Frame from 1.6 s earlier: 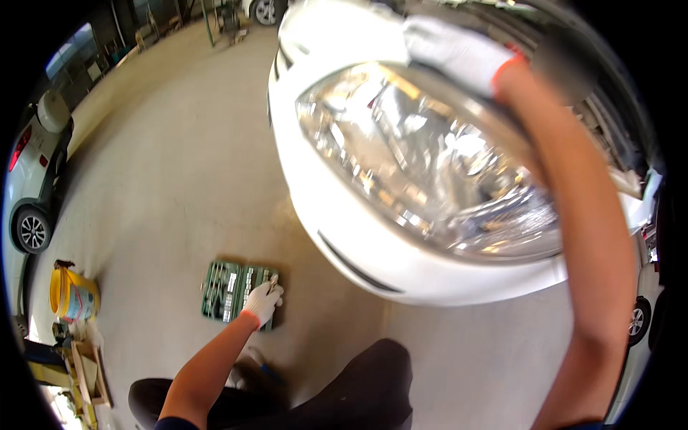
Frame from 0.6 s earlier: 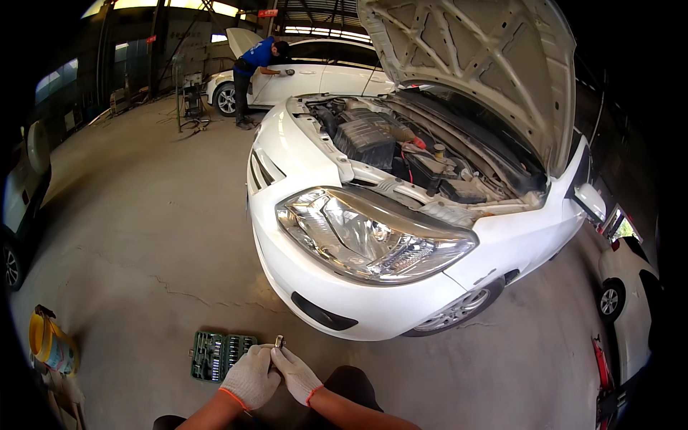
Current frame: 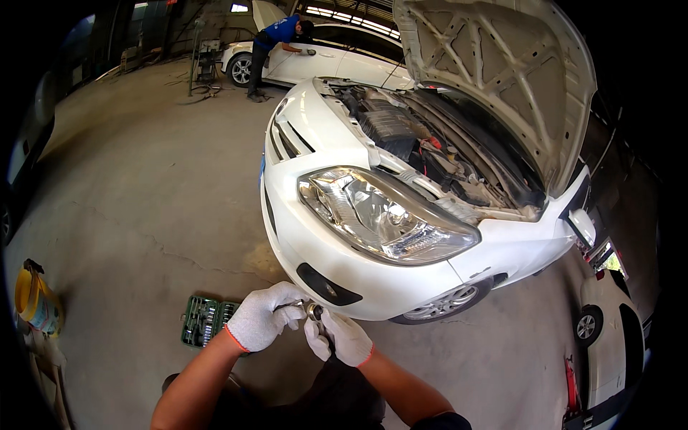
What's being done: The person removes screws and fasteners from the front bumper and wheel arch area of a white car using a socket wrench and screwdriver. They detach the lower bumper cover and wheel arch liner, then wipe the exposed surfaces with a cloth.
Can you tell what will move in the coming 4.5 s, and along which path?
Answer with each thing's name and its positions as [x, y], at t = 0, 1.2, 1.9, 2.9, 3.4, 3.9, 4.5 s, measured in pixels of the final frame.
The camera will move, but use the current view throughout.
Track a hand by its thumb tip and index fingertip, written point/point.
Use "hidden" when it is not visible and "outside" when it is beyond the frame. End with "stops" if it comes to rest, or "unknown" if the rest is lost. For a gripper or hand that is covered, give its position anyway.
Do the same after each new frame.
ratchet wrench with socket: [320, 325] [281, 317] [282, 358] [432, 222] [464, 168] [453, 168] [439, 169]
left hand: [297, 311]/[305, 301] [276, 308]/[289, 302] [283, 351]/[284, 347] [290, 334]/[284, 324] [255, 365]/[255, 355] [265, 391]/[267, 389] [263, 345]/[262, 342]
right hand: [324, 305]/[310, 334] [283, 327]/[282, 306] [284, 351]/[272, 362] [424, 225]/[424, 228] [450, 172]/[449, 171] [432, 185]/[431, 187] [429, 184]/[429, 182]

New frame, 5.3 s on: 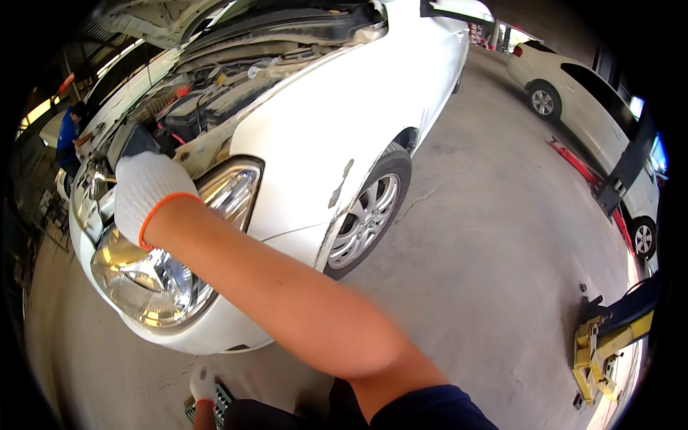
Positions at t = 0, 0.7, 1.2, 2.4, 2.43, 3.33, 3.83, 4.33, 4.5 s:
ratchet wrench with socket: [109, 181] [113, 157] [372, 162] [334, 258] [335, 258] [326, 255] [335, 263] [314, 298] [316, 310]
left hand: [209, 374]/[205, 368] [145, 232]/[145, 205] [125, 227]/[127, 210] [285, 173]/[249, 116] [285, 174]/[249, 118] [292, 178]/[257, 121] [284, 185]/[251, 122] [239, 206]/[229, 143] [225, 206]/[215, 145]
right hand: [134, 207]/[139, 202] [137, 171]/[149, 173] [333, 194]/[329, 186] [304, 236]/[307, 241] [305, 236]/[308, 240] [302, 236]/[303, 238] [306, 242]/[309, 248] [300, 301]/[301, 293] [308, 314]/[307, 310]

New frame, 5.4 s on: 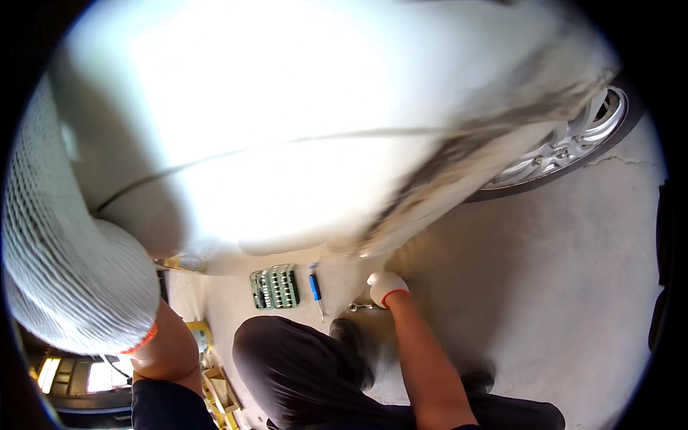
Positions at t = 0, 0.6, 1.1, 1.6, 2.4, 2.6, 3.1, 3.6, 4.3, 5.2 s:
green socket set case: [275, 287] [275, 287] [278, 281] [279, 277] [268, 283] [263, 283] [249, 285] stops
black-handled screwdriver: hidden hidden hidden [256, 293] [256, 293] [256, 293] [256, 293] [253, 287] [265, 282] [264, 282]
left hand: [66, 211]/[42, 193] [230, 274]/[230, 272] [271, 298]/[264, 295] [271, 298]/[265, 295] [278, 303]/[271, 297] [274, 297]/[269, 291] [272, 294]/[267, 289] [266, 291]/[265, 287] [279, 283]/[284, 276] [280, 285]/[286, 279]
right hand: [375, 288]/[371, 282] [407, 294]/[412, 290] [427, 315]/[432, 309] [402, 320]/[407, 312] [306, 311]/[315, 306] [296, 304]/[303, 299] [302, 300]/[306, 290] [303, 303]/[307, 294] [309, 307]/[314, 298] [311, 308]/[318, 300]

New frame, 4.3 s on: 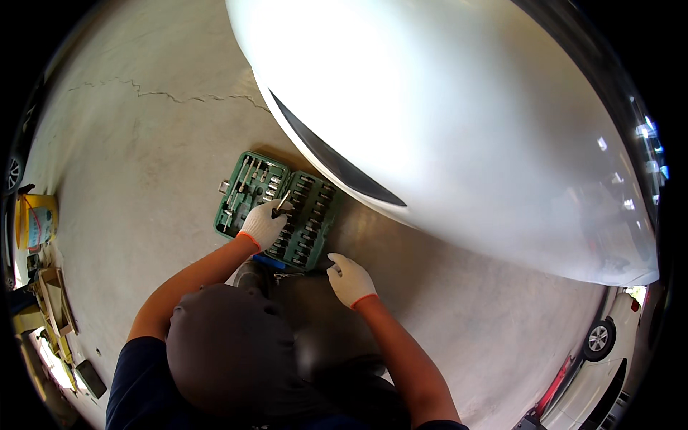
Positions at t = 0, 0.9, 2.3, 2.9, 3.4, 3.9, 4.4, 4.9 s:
black-handled screwdriver: [278, 210] [278, 209] [266, 216] [269, 212] [299, 202] [324, 197] [296, 181] [321, 211]
left hand: [282, 216]/[288, 207] [285, 219]/[290, 212] [275, 227]/[277, 225] [277, 223]/[281, 219] [300, 210]/[307, 200] [319, 200]/[323, 188] [304, 183]/[301, 177] [309, 222]/[316, 212]
right hand: [333, 269]/[333, 256] [336, 271]/[337, 261] [333, 271]/[334, 262] [332, 271]/[334, 262] [331, 272]/[333, 263] [329, 272]/[330, 263] [327, 258]/[329, 249] [303, 216]/[296, 216]

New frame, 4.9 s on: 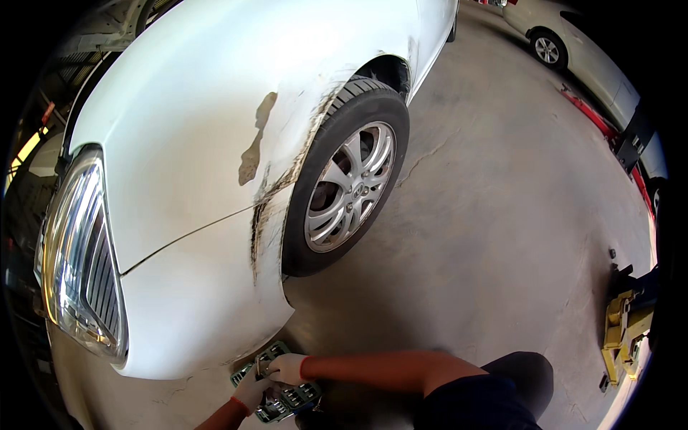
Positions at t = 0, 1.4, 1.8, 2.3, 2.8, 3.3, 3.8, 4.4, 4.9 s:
black-handled screwdriver: [259, 373] [290, 360] [290, 365] [286, 362] [320, 356] [335, 227] [318, 239] [314, 241] [308, 249]
left hand: [275, 378]/[276, 368] [292, 360]/[298, 373] [292, 360]/[298, 367] [293, 366]/[295, 373] [333, 354]/[327, 342] [142, 264]/[110, 206] [165, 263]/[136, 196] [157, 268]/[122, 201] [162, 265]/[128, 198]
right hand: [271, 377]/[274, 379] [285, 340]/[276, 346] [289, 335]/[282, 343] [282, 342]/[275, 351] [349, 361]/[329, 363] [353, 213]/[340, 220] [328, 216]/[319, 233] [323, 216]/[320, 236] [313, 224]/[315, 244]

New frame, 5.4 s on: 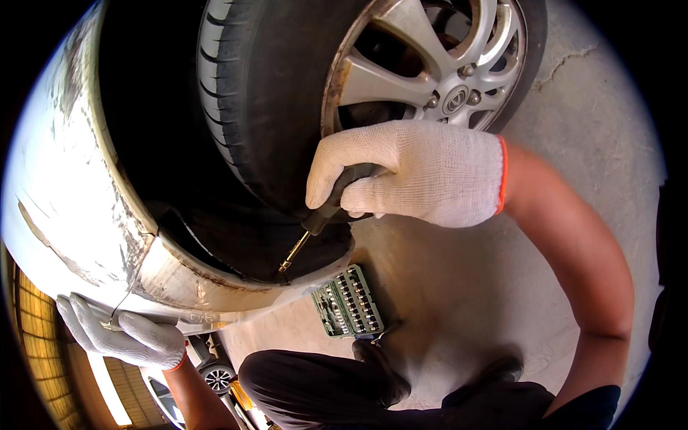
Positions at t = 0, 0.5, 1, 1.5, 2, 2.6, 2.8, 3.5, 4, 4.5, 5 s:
black-handled screwdriver: [323, 215] [333, 217] [326, 218] [324, 218] [329, 219] [337, 215] [335, 220] [337, 216] [327, 237] [431, 235] [419, 179]
right hand: [334, 194]/[340, 204] [332, 194]/[342, 189] [329, 181]/[333, 195] [330, 185]/[335, 181] [325, 178]/[334, 183] [332, 174]/[338, 181] [334, 182]/[336, 174] [340, 182]/[343, 186] [306, 258]/[325, 252] [390, 260]/[398, 254] [413, 192]/[419, 174]

